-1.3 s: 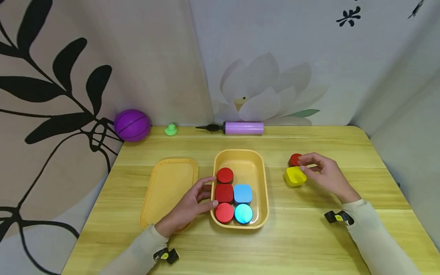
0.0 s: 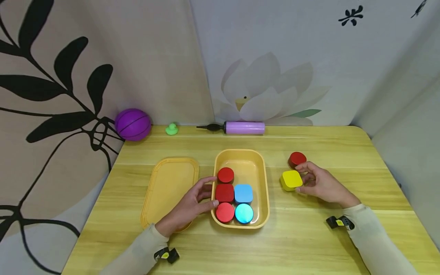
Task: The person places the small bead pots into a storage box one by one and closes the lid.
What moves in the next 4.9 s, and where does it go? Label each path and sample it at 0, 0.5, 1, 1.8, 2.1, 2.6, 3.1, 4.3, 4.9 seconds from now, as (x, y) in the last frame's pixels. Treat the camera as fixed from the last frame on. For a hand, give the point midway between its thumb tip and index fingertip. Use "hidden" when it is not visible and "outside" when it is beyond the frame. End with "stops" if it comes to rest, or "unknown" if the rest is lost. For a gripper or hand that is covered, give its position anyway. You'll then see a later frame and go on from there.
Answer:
yellow square bead pot: (291, 180) (292, 180) (287, 173) (263, 165) (253, 166) (245, 170) (242, 176) stops
right hand: (291, 180) (288, 180) (284, 173) (260, 166) (250, 167) (239, 171) (237, 175) (249, 160) (283, 147)

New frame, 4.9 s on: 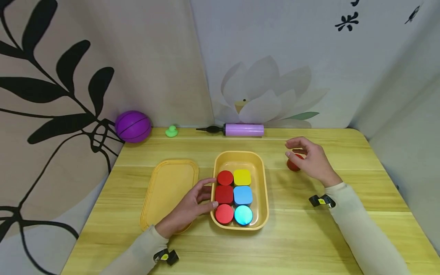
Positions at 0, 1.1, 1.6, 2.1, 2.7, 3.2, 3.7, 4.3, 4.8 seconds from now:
red round bead pot: (294, 163) (295, 161) (295, 161) (291, 156) (270, 150) (245, 152) (236, 160) (231, 163) (229, 164)
right hand: (282, 148) (290, 160) (290, 158) (285, 154) (266, 149) (240, 153) (230, 161) stops

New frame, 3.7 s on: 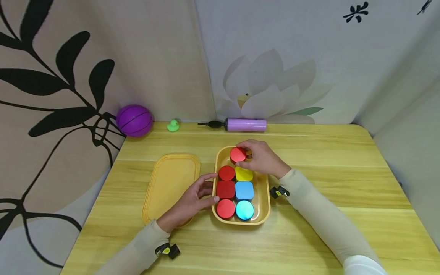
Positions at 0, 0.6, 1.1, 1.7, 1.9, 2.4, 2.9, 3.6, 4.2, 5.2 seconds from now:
yellow storage box lid: (172, 188) (172, 188) (172, 188) (172, 188) (172, 188) (172, 188) (172, 188) (172, 188) (172, 188) (161, 196)
left hand: (214, 186) (214, 185) (214, 186) (209, 183) (201, 179) (173, 177) (148, 187) (132, 194) (137, 195) (132, 195)
right hand: (232, 156) (231, 159) (231, 158) (235, 155) (238, 155) (249, 162) (223, 181) (179, 198) (181, 198) (183, 198)

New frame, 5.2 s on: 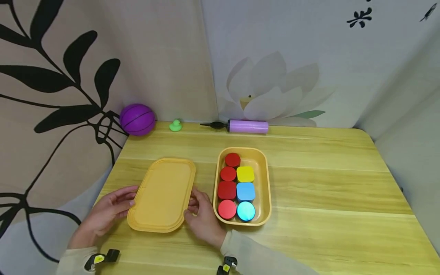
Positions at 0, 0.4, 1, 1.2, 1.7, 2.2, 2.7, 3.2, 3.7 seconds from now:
yellow storage box lid: (163, 195) (158, 194) (160, 186) (169, 182) (186, 182) (205, 179) (222, 165) (225, 154) (233, 164)
left hand: (134, 193) (128, 190) (126, 182) (135, 179) (152, 176) (170, 174) (187, 181) (190, 164) (197, 153)
right hand: (184, 198) (180, 197) (185, 190) (194, 183) (217, 162) (232, 159) (250, 148) (257, 152) (263, 159)

